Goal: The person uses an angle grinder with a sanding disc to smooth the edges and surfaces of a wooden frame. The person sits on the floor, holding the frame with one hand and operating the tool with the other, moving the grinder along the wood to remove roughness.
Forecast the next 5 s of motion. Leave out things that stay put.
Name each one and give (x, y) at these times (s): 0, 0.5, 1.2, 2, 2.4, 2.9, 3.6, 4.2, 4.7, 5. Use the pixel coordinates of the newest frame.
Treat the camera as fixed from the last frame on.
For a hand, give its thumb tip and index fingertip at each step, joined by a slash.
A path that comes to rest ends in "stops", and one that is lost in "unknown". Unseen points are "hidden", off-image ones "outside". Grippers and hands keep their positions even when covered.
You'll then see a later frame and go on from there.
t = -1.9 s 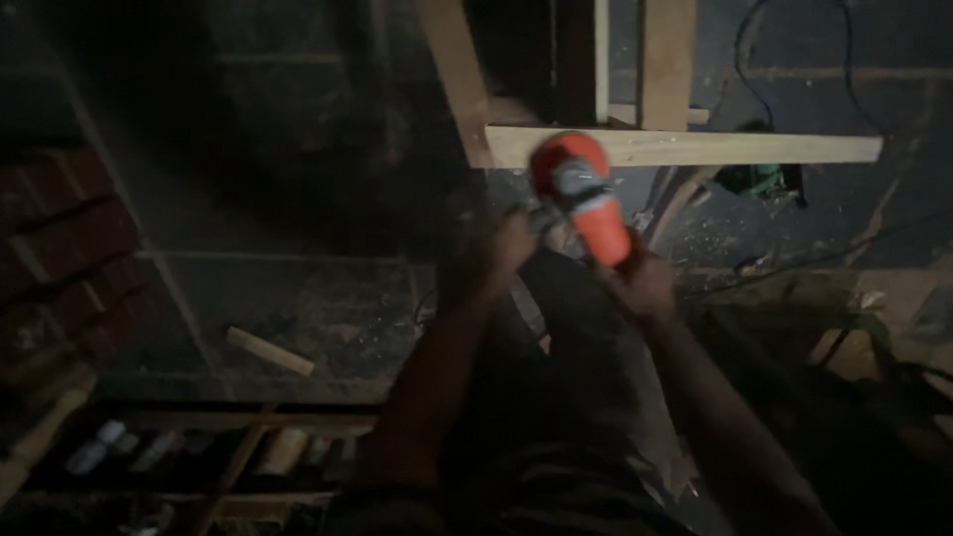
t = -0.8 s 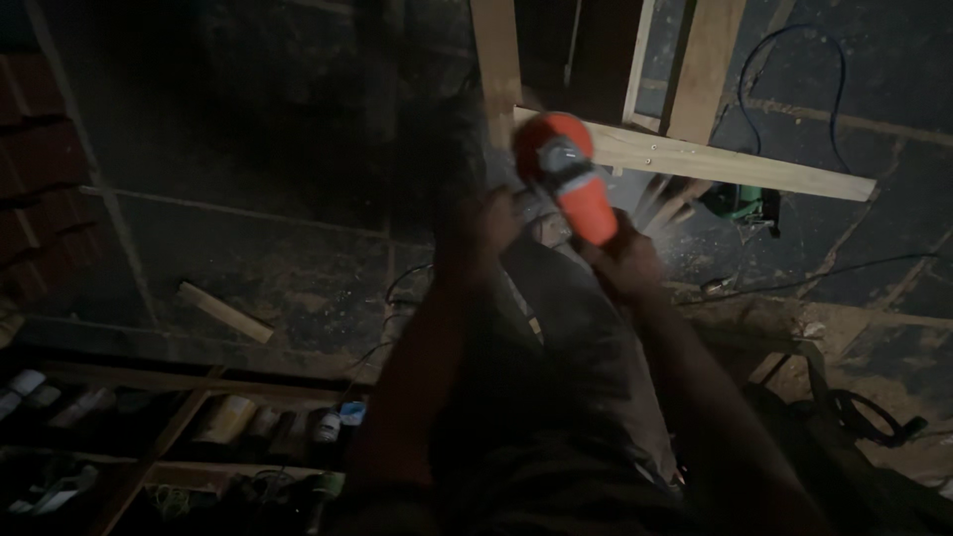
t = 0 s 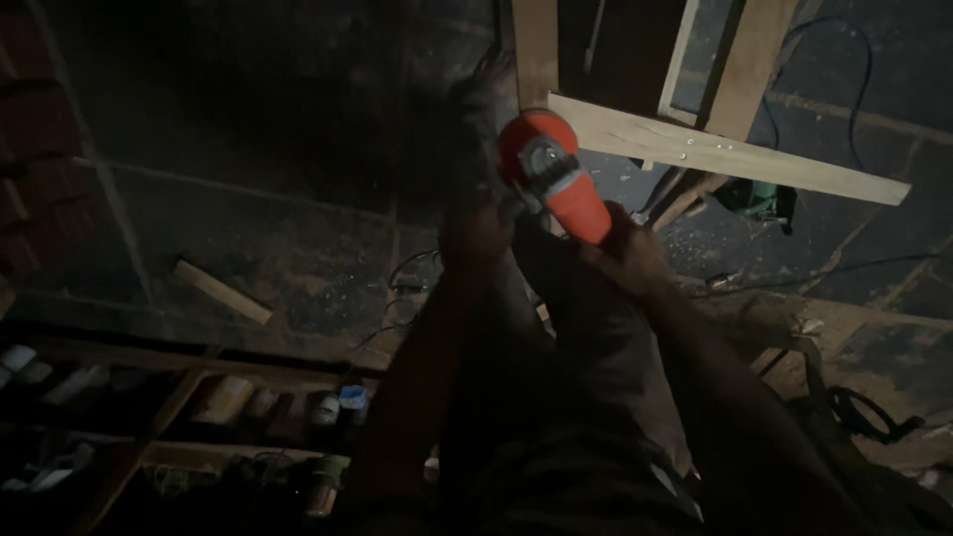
orange angle grinder with sanding disc: (563, 183) (579, 162) (435, 94) (636, 156) (509, 22) (541, 26) (622, 41) outside outside outside
left hand: (509, 215)/(492, 203) (514, 188)/(505, 177) (375, 94)/(361, 81) (619, 82)/(634, 74) outside outside outside outside outside outside
right hand: (585, 250)/(599, 205) (574, 223)/(588, 193) (453, 140)/(483, 118) (606, 130)/(624, 168) (473, 12)/(511, 55) (508, 6)/(535, 57) outside/(607, 58) outside outside outside

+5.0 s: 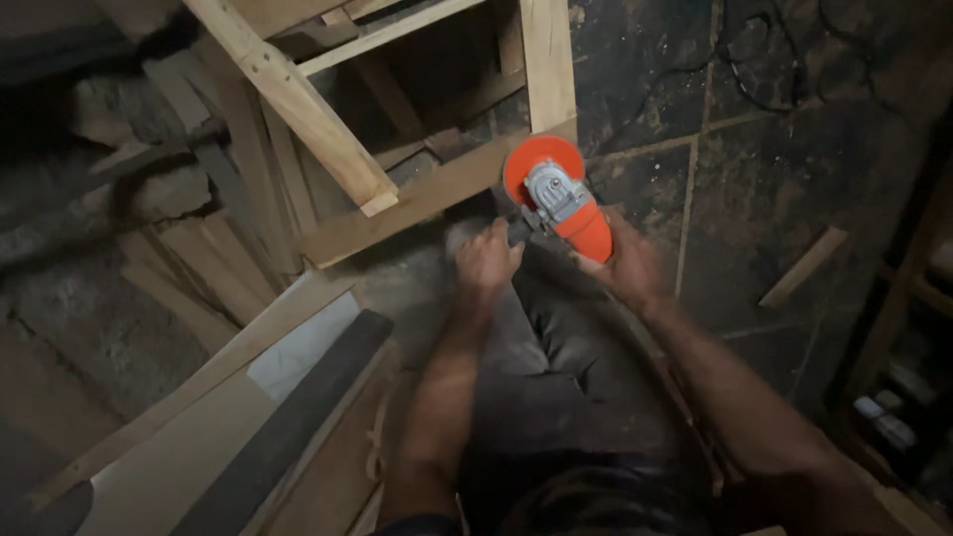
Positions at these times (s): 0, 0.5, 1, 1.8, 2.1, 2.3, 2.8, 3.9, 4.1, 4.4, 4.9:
orange angle grinder with sanding disc: (572, 210) (584, 116) outside (553, 207) (550, 252) (567, 237) (612, 26) (607, 257) (601, 243) (612, 192) outside
left hand: (522, 246)/(504, 229) (531, 167)/(511, 145) outside (508, 249)/(490, 229) (512, 284)/(494, 271) (525, 271)/(507, 258) (551, 93)/(526, 69) (555, 284)/(539, 274) (549, 274)/(533, 258) (556, 230)/(537, 211) outside
right hand: (574, 258)/(595, 208) (587, 171)/(608, 115) outside (562, 255)/(581, 196) (564, 296)/(578, 241) (577, 280)/(593, 228) (618, 96)/(650, 33) (608, 300)/(631, 249) (606, 287)/(626, 237) (613, 237)/(634, 185) outside

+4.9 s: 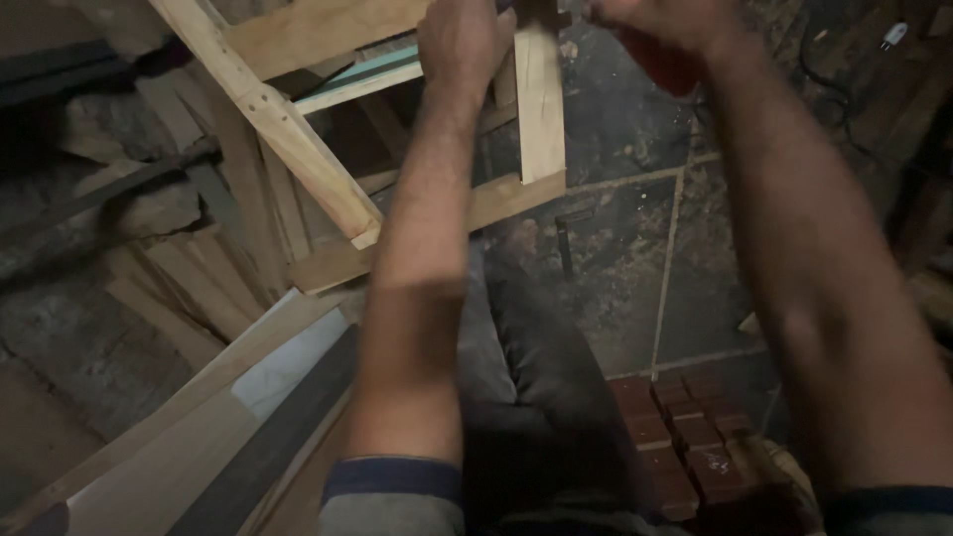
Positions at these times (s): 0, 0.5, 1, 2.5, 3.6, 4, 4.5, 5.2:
orange angle grinder with sanding disc: (652, 42) (585, 281) (577, 264) (540, 283) outside outside (538, 149) (543, 285)
left hand: (510, 28)/(488, 15) (539, 307)/(521, 290) (529, 296)/(512, 280) (501, 315)/(485, 299) outside outside (489, 195)/(470, 173) (488, 307)/(474, 289)
right hand: (597, 22)/(620, 9) (591, 321)/(608, 274) (585, 308)/(603, 257) (549, 326)/(567, 278) outside unknown

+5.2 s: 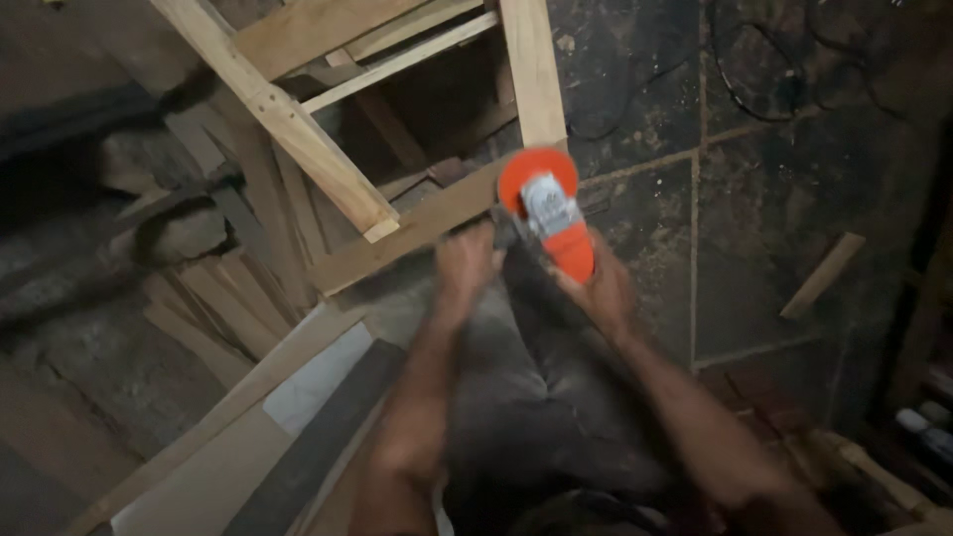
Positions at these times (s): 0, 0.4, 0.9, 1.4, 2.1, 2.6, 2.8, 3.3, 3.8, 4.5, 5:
orange angle grinder with sanding disc: (557, 222) (512, 211) (500, 229) (454, 271) (574, 212) (603, 238) (604, 252) (560, 167) (568, 171) (554, 206) (529, 242)
left hand: (503, 256)/(487, 237) (456, 237)/(448, 219) (449, 253)/(440, 228) (422, 300)/(407, 279) (521, 249)/(504, 231) (556, 276)/(539, 254) (554, 284)/(537, 271) (492, 196)/(485, 177) (497, 193)/(487, 173) (492, 223)/(481, 201) (477, 270)/(464, 252)
right hand: (552, 271)/(583, 222) (504, 265)/(540, 224) (494, 276)/(522, 233) (463, 313)/(483, 266) (571, 263)/(594, 217) (607, 282)/(620, 235) (606, 295)/(624, 249) (549, 226)/(581, 190) (555, 216)/(597, 177) (544, 247)/(581, 210) (524, 292)/(553, 250)

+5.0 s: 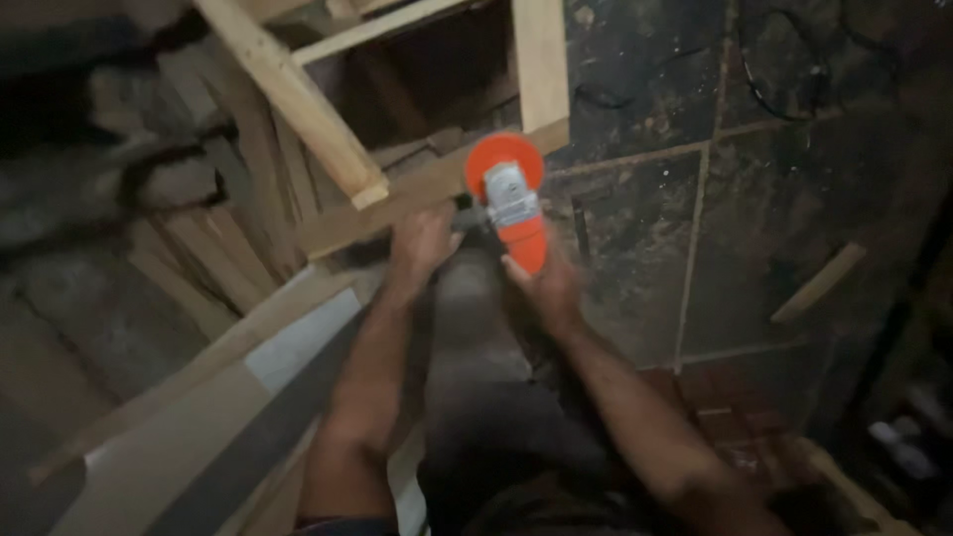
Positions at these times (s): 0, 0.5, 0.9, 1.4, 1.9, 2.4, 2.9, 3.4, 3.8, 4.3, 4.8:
orange angle grinder with sanding disc: (515, 213) (563, 240) (582, 151) outside outside outside (409, 192) (444, 245) (384, 150) outside outside
left hand: (460, 239)/(448, 218) (516, 269)/(500, 251) (533, 194)/(513, 174) outside outside (300, 76)/(283, 75) (411, 237)/(397, 238) (445, 280)/(432, 284) (391, 199)/(376, 193) (336, 54)/(323, 49) outside
right hand: (505, 264)/(539, 222) (562, 288)/(587, 238) (581, 198)/(605, 146) outside outside (312, 41)/outside (442, 224)/(428, 170) (473, 271)/(459, 214) (405, 192)/(399, 137) (370, 49)/outside outside

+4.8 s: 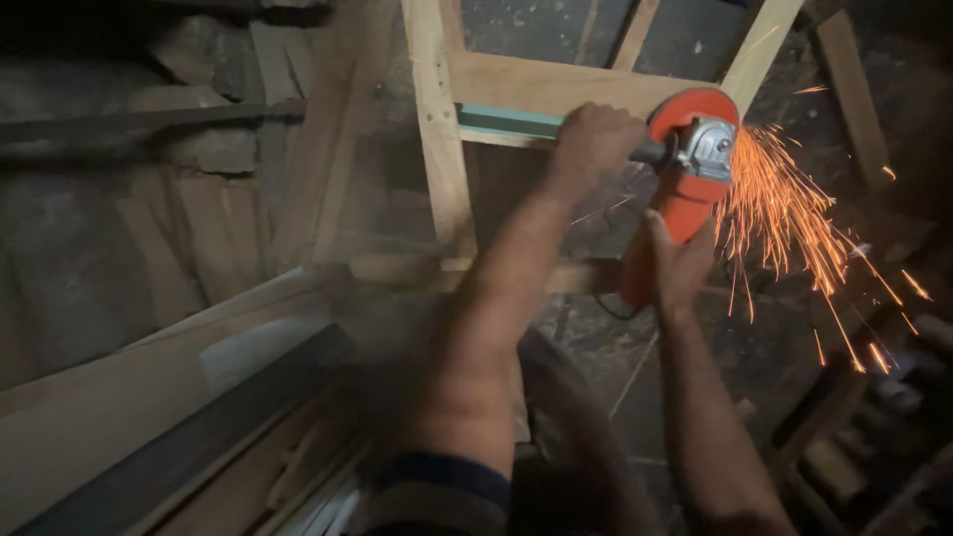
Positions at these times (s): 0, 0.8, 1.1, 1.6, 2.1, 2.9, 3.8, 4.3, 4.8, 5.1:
orange angle grinder with sanding disc: (698, 176) (404, 153) (438, 219) (411, 36) outside (452, 247) (485, 350) (482, 308) (465, 210) (434, 71)
left hand: (624, 150)/(623, 143) (367, 197)/(349, 176) (417, 253)/(395, 244) (376, 95)/(357, 78) outside (428, 282)/(411, 273) (464, 377)/(445, 373) (457, 336)/(439, 334) (441, 254)/(421, 242) (404, 131)/(383, 112)
right hand: (646, 216)/(682, 208) (409, 212)/(441, 161) (450, 265)/(469, 202) (424, 101)/(444, 43) outside (470, 293)/(478, 240) (505, 402)/(512, 340) (501, 361)/(510, 303) (483, 256)/(497, 200) (445, 121)/(464, 71)

